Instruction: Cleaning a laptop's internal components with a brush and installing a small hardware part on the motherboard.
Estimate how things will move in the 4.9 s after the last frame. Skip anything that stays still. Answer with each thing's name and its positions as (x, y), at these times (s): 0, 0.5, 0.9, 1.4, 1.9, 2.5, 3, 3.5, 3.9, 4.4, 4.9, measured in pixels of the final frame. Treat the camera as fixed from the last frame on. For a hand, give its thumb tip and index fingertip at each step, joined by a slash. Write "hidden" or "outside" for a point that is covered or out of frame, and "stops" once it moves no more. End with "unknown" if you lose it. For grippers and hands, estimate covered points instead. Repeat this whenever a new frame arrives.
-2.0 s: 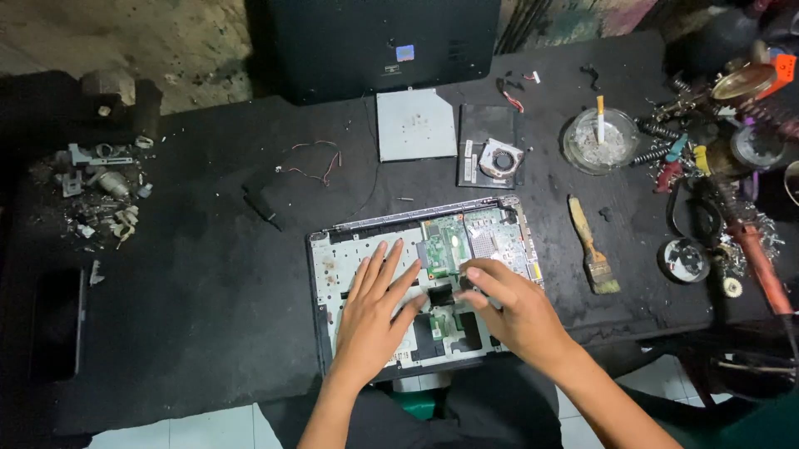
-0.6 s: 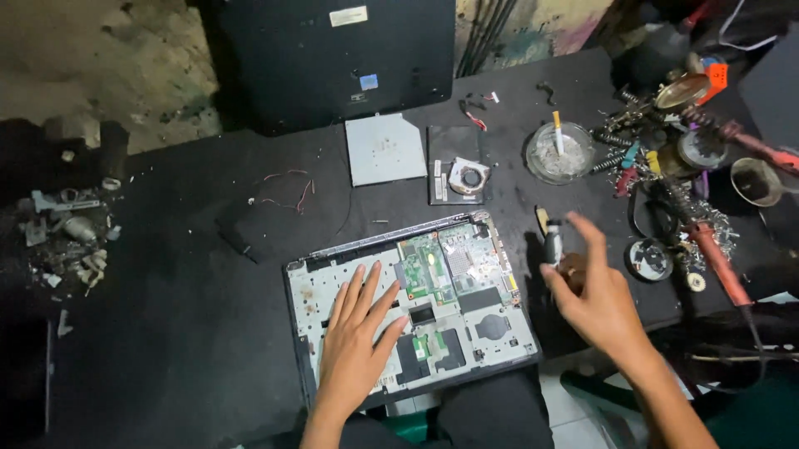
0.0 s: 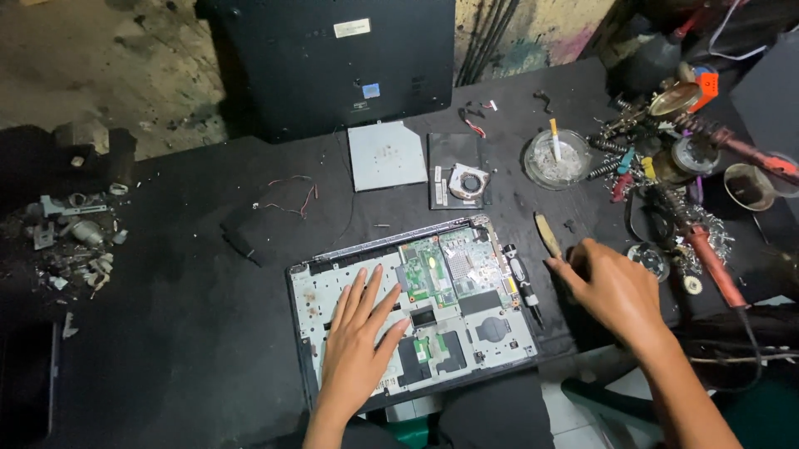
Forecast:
wooden-handled paintbrush: (553, 249) (551, 257) (500, 282) (486, 304) (448, 333) (409, 278) (385, 266) (498, 237) (521, 223) (570, 292) (541, 328)
right hand: (550, 262)/(581, 272) (543, 266)/(540, 255) (492, 305)/(494, 286) (482, 322)/(474, 323) (458, 358)/(455, 348) (427, 290)/(430, 288) (400, 273)/(408, 269) (506, 246)/(517, 243) (502, 229)/(514, 236) (542, 306)/(542, 308) (518, 341)/(514, 337)

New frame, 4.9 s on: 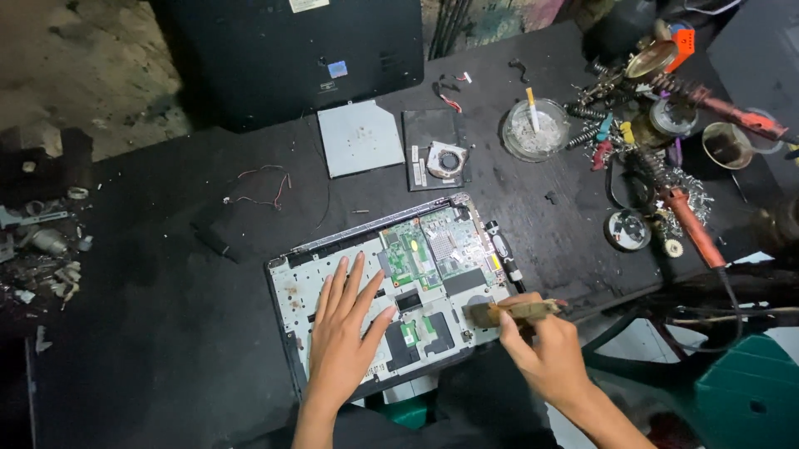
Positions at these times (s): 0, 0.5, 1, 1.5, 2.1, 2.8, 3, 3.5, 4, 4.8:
wooden-handled paintbrush: (514, 312) (517, 214) (526, 252) (451, 276) (463, 234) (416, 232) (408, 226) (417, 233) (434, 269) (529, 205)
right hand: (504, 318)/(500, 315) (510, 224)/(508, 219) (519, 257)/(518, 261) (450, 288)/(446, 277) (457, 245)/(457, 240) (409, 249)/(413, 242) (402, 240)/(407, 235) (410, 248)/(409, 241) (446, 281)/(439, 279) (518, 230)/(537, 245)

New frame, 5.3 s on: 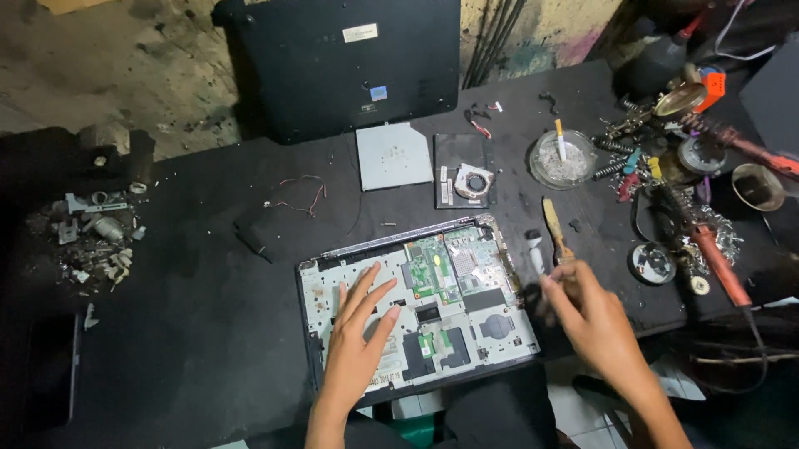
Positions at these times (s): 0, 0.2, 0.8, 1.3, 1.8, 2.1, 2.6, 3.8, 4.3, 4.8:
black and silver screwdriver: (538, 261) (458, 378) (431, 400) (362, 244) (392, 208) (391, 212) (467, 379) (423, 443) outside (427, 410)
small metal screwdriver bit: (387, 223) (387, 223) (387, 223) (387, 223) hidden hidden hidden (478, 390) hidden hidden
left hand: (397, 310)/(398, 279) (446, 373)/(452, 328) (431, 411)/(437, 414) (382, 266)/(374, 249) (388, 226)/(384, 211) (384, 226)/(378, 216) (478, 366)/(484, 368) (445, 413)/(450, 398) (444, 422)/(462, 422) (461, 414)/(460, 356)
right hand: (545, 287)/(549, 287) (485, 376)/(484, 382) (471, 389)/(475, 392) (544, 265)/(552, 262) (565, 325)/(557, 318) (560, 358)/(551, 348) (492, 377)/(477, 343) (488, 401)/(479, 383) (486, 414)/(475, 406) (459, 396)/(451, 385)

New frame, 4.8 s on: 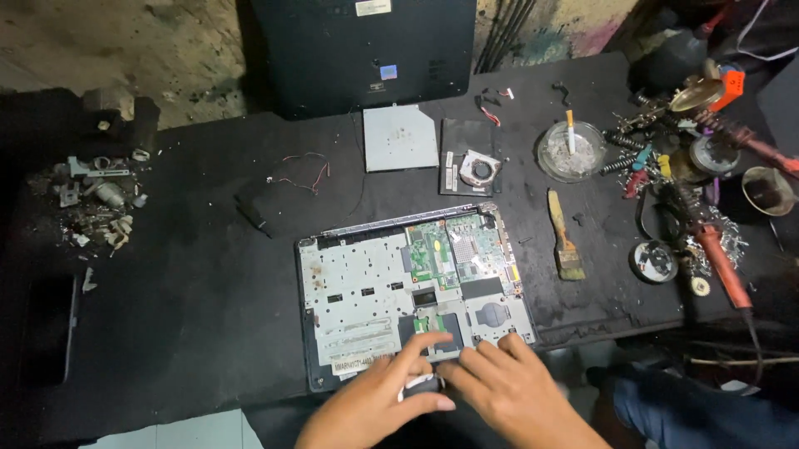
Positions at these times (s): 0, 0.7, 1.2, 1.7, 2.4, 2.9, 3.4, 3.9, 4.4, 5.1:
black and silver screwdriver: (419, 383) (455, 211) (450, 212) (449, 213) (448, 210) (448, 212) (451, 210) stops
left hand: (453, 395)/(455, 340) (410, 260)/(406, 237) (410, 260)/(407, 235) (412, 260)/(408, 237) (413, 259)/(413, 239) stops
right hand: (452, 379)/(444, 368) (423, 218)/(430, 225) (424, 223)/(431, 222) (425, 224)/(430, 224) (427, 224)/(431, 223) (424, 223)/(427, 223) (426, 222)/(431, 221) (425, 221)/(428, 222) (424, 216)/(428, 218) (426, 214)/(432, 221)

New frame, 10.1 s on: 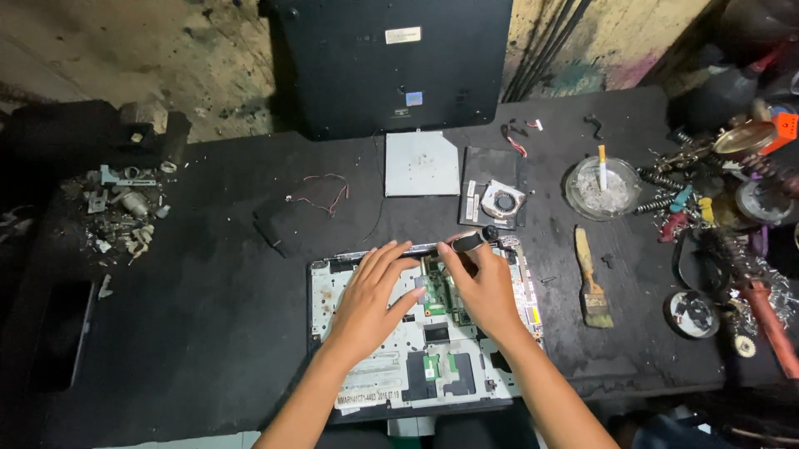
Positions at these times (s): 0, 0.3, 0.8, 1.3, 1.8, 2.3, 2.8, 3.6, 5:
right hand: (443, 248)/(445, 250) (443, 254)/(445, 253) (441, 249)/(444, 253) (440, 250)/(442, 253) (441, 253)/(446, 257) (441, 251)/(447, 258) (442, 253)/(447, 257) (443, 250)/(445, 250) (443, 249)/(468, 274)

